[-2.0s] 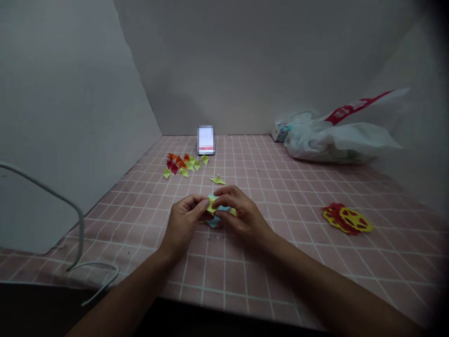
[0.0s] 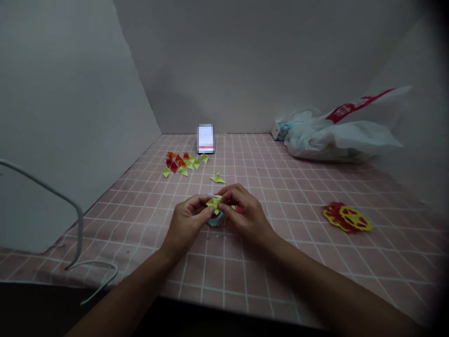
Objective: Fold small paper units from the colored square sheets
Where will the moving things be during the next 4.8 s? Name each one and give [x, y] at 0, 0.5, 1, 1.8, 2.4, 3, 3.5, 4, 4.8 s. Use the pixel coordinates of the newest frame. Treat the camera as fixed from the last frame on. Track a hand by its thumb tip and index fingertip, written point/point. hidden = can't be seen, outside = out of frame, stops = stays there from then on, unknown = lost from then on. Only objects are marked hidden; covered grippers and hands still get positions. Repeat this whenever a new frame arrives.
left hand: [218, 207]/[218, 200] [216, 203]/[217, 204] [215, 204]/[216, 206] [217, 205]/[214, 203] [216, 205]/[213, 203] [218, 206]/[213, 204] [220, 208]/[216, 207] stops

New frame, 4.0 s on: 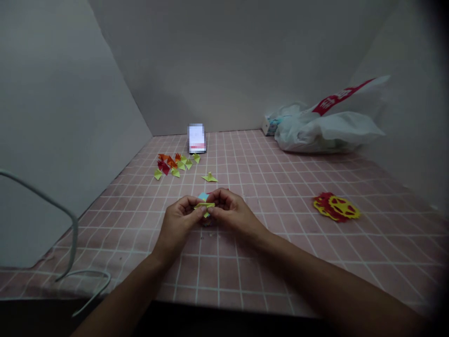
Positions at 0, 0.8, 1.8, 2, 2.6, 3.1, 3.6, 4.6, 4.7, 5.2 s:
left hand: [209, 206]/[205, 207] [209, 206]/[206, 209] [206, 204]/[208, 203] [206, 203]/[206, 206] [205, 203]/[206, 204] [205, 202]/[207, 204] [205, 203]/[207, 205] [209, 207]/[207, 198] stops
right hand: [205, 208]/[209, 203] [213, 205]/[214, 201] [211, 206]/[213, 202] [211, 207]/[212, 205] [212, 200]/[211, 202] [209, 204]/[212, 208] stops

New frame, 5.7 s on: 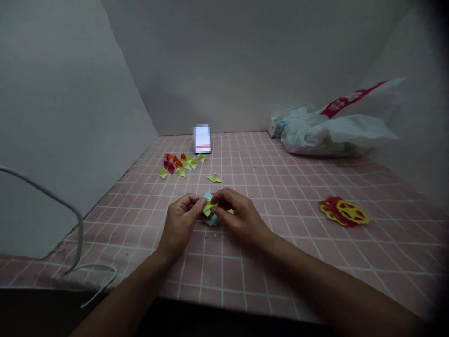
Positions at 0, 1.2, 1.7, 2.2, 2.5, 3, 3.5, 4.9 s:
right hand: [213, 207]/[212, 208] [213, 207]/[215, 212] [217, 206]/[218, 211] [217, 207]/[220, 213] [217, 206]/[219, 213] [220, 201]/[219, 202] [218, 205]/[218, 208] [213, 203]/[217, 207]

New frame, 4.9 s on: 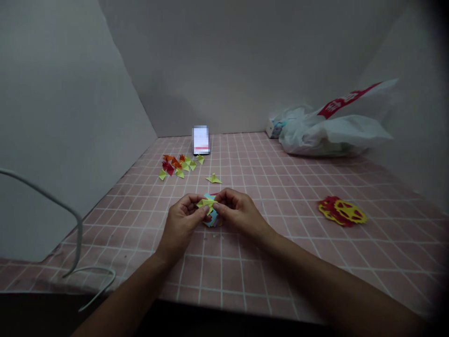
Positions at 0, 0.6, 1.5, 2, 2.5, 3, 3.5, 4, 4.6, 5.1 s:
small yellow folded paper: [207, 204] [209, 205] [211, 212] [210, 215] [211, 214] [210, 217] [210, 213] [207, 212] [211, 201] [210, 200]
left hand: [212, 207]/[207, 202] [211, 208]/[210, 202] [211, 205]/[212, 208] [211, 206]/[211, 210] [212, 207]/[213, 207] [210, 206]/[212, 212] [208, 203]/[210, 209] [205, 202]/[207, 209] [208, 202]/[205, 192] [206, 201]/[203, 200]
right hand: [212, 204]/[215, 208] [216, 203]/[215, 204] [212, 205]/[214, 212] [211, 207]/[214, 217] [212, 206]/[213, 216] [210, 209]/[214, 219] [214, 203]/[216, 214] [210, 208]/[213, 213] [218, 201]/[219, 208] [215, 203]/[213, 207]

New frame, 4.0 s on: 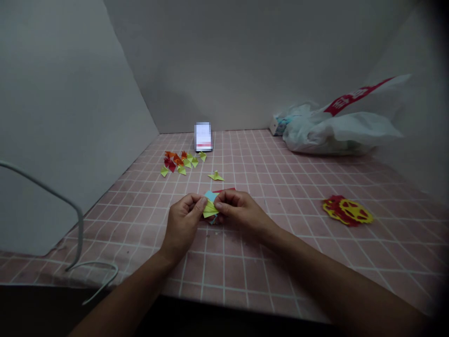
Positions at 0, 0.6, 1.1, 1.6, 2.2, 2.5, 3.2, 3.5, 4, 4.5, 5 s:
small yellow folded paper: [210, 209] [215, 198] [213, 197] [213, 198] [216, 200] [217, 200] [217, 201] [213, 204] [215, 204] [213, 205] [215, 209]
left hand: [209, 199]/[210, 207] [211, 200]/[208, 189] [210, 198]/[206, 197] [210, 199]/[210, 202] [215, 203]/[212, 208] [214, 203]/[215, 209] [216, 205]/[213, 211] [216, 205]/[211, 211] [213, 202]/[213, 207] stops
right hand: [214, 205]/[216, 210] [221, 198]/[222, 205] [218, 200]/[217, 204] [218, 203]/[216, 207] [218, 203]/[220, 210] [218, 201]/[222, 209] [218, 205]/[216, 197] [219, 206]/[215, 205] [220, 203]/[220, 207] [221, 206]/[220, 211] [221, 203]/[215, 202]

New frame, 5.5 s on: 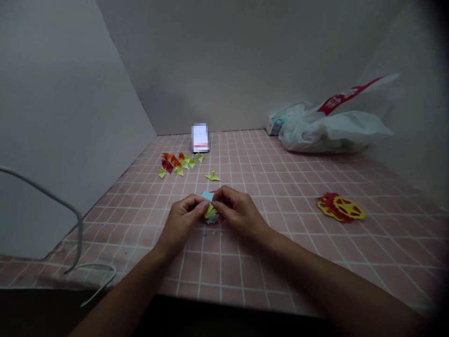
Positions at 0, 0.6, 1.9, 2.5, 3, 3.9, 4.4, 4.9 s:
small yellow folded paper: [210, 211] [211, 212] [210, 210] [210, 212] [213, 208] [215, 209] [218, 202] [217, 204]
left hand: [208, 202]/[211, 210] [210, 204]/[211, 211] [208, 203]/[208, 210] [210, 204]/[211, 209] [211, 203]/[211, 210] [214, 205]/[212, 209] [207, 201]/[206, 203] [213, 209]/[215, 205]
right hand: [215, 203]/[213, 207] [214, 204]/[213, 207] [212, 204]/[210, 206] [214, 204]/[217, 208] [217, 200]/[220, 206] [217, 200]/[221, 206] [220, 194]/[224, 200] [217, 196]/[220, 202]

